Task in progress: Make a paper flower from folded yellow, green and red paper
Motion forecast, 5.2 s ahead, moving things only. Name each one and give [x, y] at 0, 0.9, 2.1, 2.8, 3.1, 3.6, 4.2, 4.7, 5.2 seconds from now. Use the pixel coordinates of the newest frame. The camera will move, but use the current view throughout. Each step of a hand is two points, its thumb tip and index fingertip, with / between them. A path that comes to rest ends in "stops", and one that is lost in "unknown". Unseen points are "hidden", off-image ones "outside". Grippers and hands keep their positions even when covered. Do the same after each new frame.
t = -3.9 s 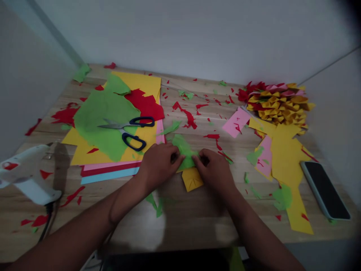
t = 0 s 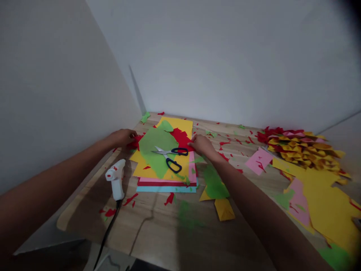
dark-handled scissors: [171, 156] [171, 156] [171, 156] [165, 159] [191, 157] [197, 212] [186, 210] stops
long red paper strip: [179, 136] [178, 130] [194, 101] [147, 132] [161, 119] [171, 168] [163, 170] stops
left hand: [135, 140]/[136, 138] [139, 135]/[141, 134] [166, 89]/[170, 85] [160, 120]/[164, 127] [167, 124]/[176, 110] [177, 176]/[178, 166] [171, 184]/[172, 165] [165, 197]/[171, 163] [162, 202]/[166, 185]
right hand: [190, 143]/[192, 141] [182, 131]/[185, 129] [220, 112]/[219, 105] [168, 164]/[167, 151] [185, 161]/[184, 156] [182, 220]/[185, 205] [174, 222]/[176, 206] [176, 226]/[173, 210] [180, 224]/[182, 213]

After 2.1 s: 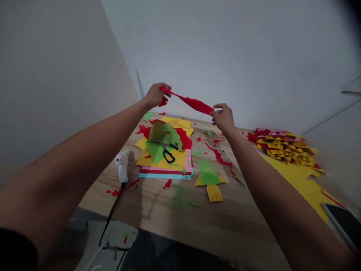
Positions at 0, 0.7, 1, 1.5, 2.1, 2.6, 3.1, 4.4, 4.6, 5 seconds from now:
dark-handled scissors: [166, 150] [165, 152] [188, 148] [189, 184] [181, 184] [182, 183] [182, 181] [179, 182] [180, 181] [175, 172]
long red paper strip: [192, 103] [152, 126] [164, 114] [170, 155] [164, 156] [165, 159] [164, 157] [165, 156] [165, 156] [169, 158]
left hand: [169, 93]/[172, 89] [163, 117]/[166, 123] [169, 117]/[177, 108] [175, 161]/[177, 154] [170, 164]/[171, 153] [165, 174]/[170, 153] [163, 178]/[166, 167] [164, 165]/[149, 176] [166, 168]/[162, 182] [162, 162]/[161, 175]
right hand: [213, 113]/[213, 107] [167, 157]/[167, 146] [182, 151]/[181, 149] [178, 188]/[180, 184] [172, 192]/[173, 185] [173, 195]/[171, 188] [176, 192]/[178, 190] [174, 194]/[175, 190] [172, 195]/[174, 191] [170, 178]/[171, 179]

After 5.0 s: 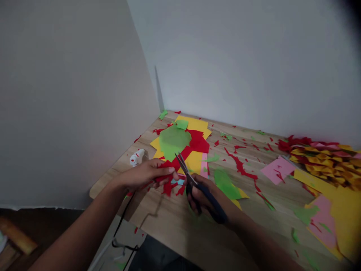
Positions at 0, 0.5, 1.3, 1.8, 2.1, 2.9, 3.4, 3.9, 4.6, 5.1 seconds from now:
dark-handled scissors: [193, 184] [248, 170] [268, 179] stops
small red paper piece: [165, 175] [187, 172] [229, 170] [238, 180] [232, 182] [230, 183] [226, 181] [222, 178] [232, 178] [233, 179]
small red paper piece: hidden hidden [210, 175] hidden hidden hidden [216, 167] [213, 170] [215, 178] [215, 178]
left hand: [178, 170]/[176, 182] [191, 166]/[200, 163] [221, 164]/[222, 162] [223, 190]/[225, 183] [221, 190]/[225, 182] [221, 186]/[226, 187] [225, 162]/[228, 152] [223, 170]/[221, 160] [204, 166]/[207, 163] [143, 170]/[133, 162]
right hand: [187, 191]/[187, 189] [249, 176]/[257, 167] [236, 162]/[236, 165] [236, 177]/[235, 179] [232, 179]/[230, 178] [231, 181]/[230, 178] [226, 173]/[223, 172] [224, 174]/[224, 183] [239, 184]/[239, 184] [190, 188]/[188, 189]

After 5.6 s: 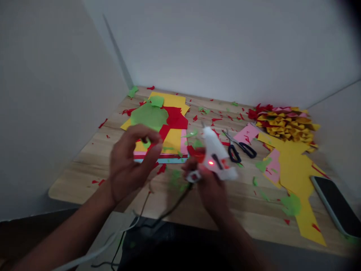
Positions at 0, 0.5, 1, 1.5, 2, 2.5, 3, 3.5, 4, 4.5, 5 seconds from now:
white hot glue gun: [215, 155] [223, 167] [216, 164] [217, 164] [218, 163] [221, 161] [229, 160] [250, 167] [255, 172] stops
left hand: [164, 143]/[161, 139] [195, 159]/[197, 153] [195, 159]/[197, 156] [195, 159]/[196, 157] [195, 159]/[197, 156] [194, 158]/[198, 156] [195, 159]/[195, 159] [197, 150]/[199, 148] [213, 143]/[213, 143] [211, 150]/[209, 147] [208, 150]/[216, 147]
right hand: [196, 162]/[194, 152] [216, 173]/[216, 179] [211, 171]/[216, 180] [211, 169]/[218, 180] [212, 169]/[218, 178] [215, 168]/[220, 177] [221, 163]/[220, 169] [241, 169]/[235, 171] [243, 172]/[237, 173] stops

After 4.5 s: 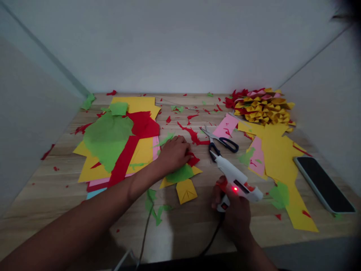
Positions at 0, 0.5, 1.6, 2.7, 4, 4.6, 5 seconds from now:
white hot glue gun: [236, 180] [236, 182] [198, 149] [208, 150] [205, 156] [216, 154] [210, 149]
small red paper piece: [192, 160] [185, 162] [186, 163] [179, 168] [180, 160] [166, 156] [176, 164]
left hand: [190, 156]/[188, 152] [185, 159]/[194, 153] [177, 171]/[177, 167] [173, 157]/[171, 163] [177, 165]/[174, 167] [163, 150]/[159, 153] [172, 158]/[169, 162]
right hand: [224, 181]/[218, 183] [223, 182]/[218, 184] [186, 160]/[193, 155] [184, 160]/[193, 156] [175, 167]/[187, 161] [188, 159]/[199, 157] [182, 163]/[195, 157]

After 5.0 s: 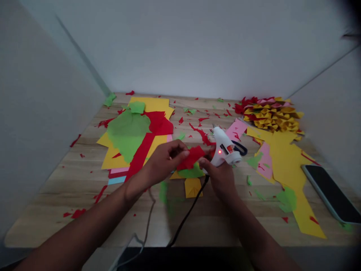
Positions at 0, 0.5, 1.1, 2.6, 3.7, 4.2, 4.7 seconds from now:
white hot glue gun: [224, 147] [221, 146] [206, 147] [210, 173] [208, 170] [210, 171] [213, 173]
small red paper piece: [192, 157] [200, 159] [195, 158] [192, 158] stops
left hand: [189, 151]/[185, 155] [177, 161]/[176, 157] [190, 162]/[191, 158] [186, 167]/[190, 158] [186, 165]/[189, 159] stops
right hand: [197, 157]/[208, 154] [203, 156]/[210, 152] [197, 157]/[201, 149] [203, 179]/[206, 186] [201, 177]/[204, 184] [203, 177]/[211, 190] [206, 179]/[215, 192]

